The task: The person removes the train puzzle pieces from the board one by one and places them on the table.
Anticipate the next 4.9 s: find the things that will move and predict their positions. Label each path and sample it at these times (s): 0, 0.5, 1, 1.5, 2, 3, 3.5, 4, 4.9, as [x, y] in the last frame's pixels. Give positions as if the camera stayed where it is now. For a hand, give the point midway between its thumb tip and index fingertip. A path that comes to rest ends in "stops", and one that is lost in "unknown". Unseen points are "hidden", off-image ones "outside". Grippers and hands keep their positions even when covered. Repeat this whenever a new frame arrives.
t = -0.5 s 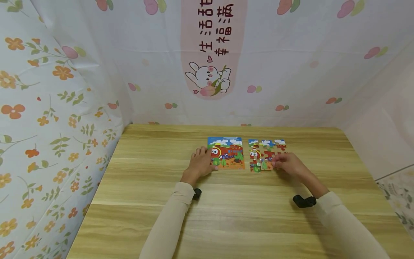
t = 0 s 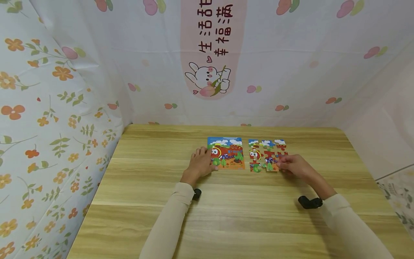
right hand: [281, 165] [280, 168] [280, 169] [281, 168] [272, 163] [238, 160] stops

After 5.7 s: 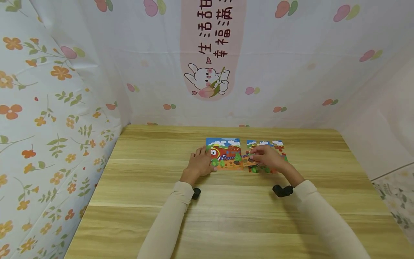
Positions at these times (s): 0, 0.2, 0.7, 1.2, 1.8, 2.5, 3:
orange puzzle corner piece with dark rock: [249, 162] [256, 162] [266, 164] [277, 166] [284, 168] stops
right hand: [253, 157] [260, 157] [271, 158] [280, 160] [289, 163] [291, 166] [291, 167]

